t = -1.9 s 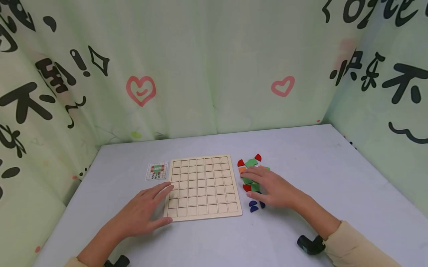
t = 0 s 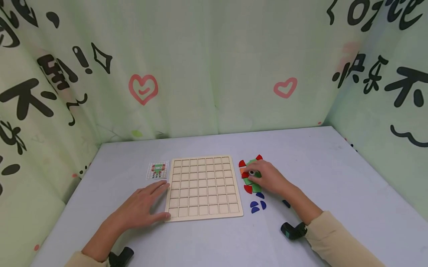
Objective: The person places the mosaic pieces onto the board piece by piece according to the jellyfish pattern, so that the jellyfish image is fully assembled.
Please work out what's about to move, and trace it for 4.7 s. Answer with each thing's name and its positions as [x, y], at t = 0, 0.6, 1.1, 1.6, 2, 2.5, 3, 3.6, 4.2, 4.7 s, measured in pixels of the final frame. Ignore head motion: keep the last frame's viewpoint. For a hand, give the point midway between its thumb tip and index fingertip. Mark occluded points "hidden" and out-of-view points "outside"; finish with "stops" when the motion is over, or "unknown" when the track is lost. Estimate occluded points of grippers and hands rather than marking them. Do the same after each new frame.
red quarter-circle mosaic piece: [245, 175] [244, 175] [239, 173] [232, 170] [227, 170] [221, 169] [215, 170] [208, 170] [202, 171] [197, 171]
right hand: [250, 174] [250, 173] [245, 171] [238, 170] [234, 169] [227, 168] [222, 168] [216, 169] [210, 169] [205, 170]

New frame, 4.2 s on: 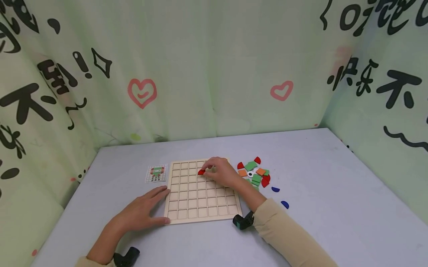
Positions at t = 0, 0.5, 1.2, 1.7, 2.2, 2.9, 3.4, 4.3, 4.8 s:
red quarter-circle mosaic piece: [201, 173] [196, 173] [194, 175] [192, 174] [188, 174] [185, 173] stops
right hand: [209, 171] [204, 172] [202, 173] [201, 173] [197, 173] [193, 172] [193, 171] [193, 171] [189, 171]

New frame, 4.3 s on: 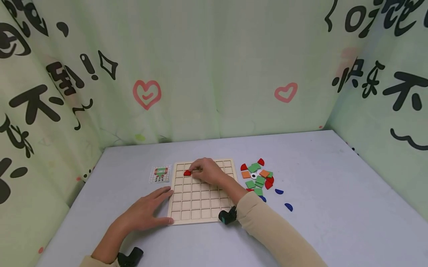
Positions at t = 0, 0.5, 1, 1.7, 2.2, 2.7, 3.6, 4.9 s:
right hand: [197, 172] [193, 172] [193, 172] [203, 170] [212, 171] [219, 171] [232, 171] [262, 175]

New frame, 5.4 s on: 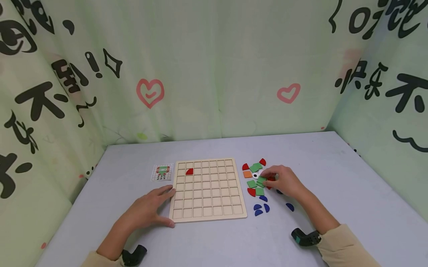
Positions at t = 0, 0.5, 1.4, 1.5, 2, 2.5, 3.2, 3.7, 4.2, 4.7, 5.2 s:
green square mosaic piece: [261, 180] [261, 181] [250, 174] [247, 174] [238, 172] [229, 171] [218, 171] [214, 171] [209, 171] [205, 172] [205, 172]
right hand: [266, 179] [265, 180] [255, 175] [253, 174] [244, 172] [236, 171] [225, 170] [220, 171] [216, 171] [212, 172] [212, 171]

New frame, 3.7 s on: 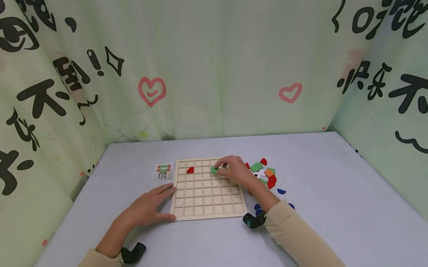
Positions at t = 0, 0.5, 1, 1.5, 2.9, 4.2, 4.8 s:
green square mosaic piece: [215, 170] [210, 171] [206, 171] [205, 171] [198, 170] stops
right hand: [221, 170] [216, 170] [213, 171] [212, 170] [205, 169] [223, 167] [236, 168]

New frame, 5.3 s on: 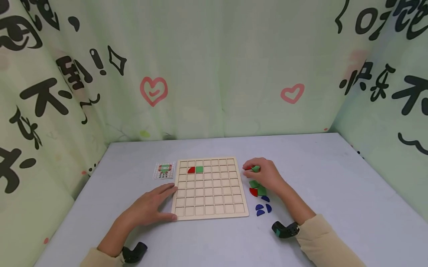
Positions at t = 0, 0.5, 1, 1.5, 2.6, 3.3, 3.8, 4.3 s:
green square mosaic piece: [254, 184] [254, 184] [253, 185] [252, 183] [242, 179] [232, 178] [227, 177] [222, 176]
right hand: [248, 170] [258, 175] [260, 182] [258, 181] [248, 177] [239, 177] [233, 176] [228, 175]

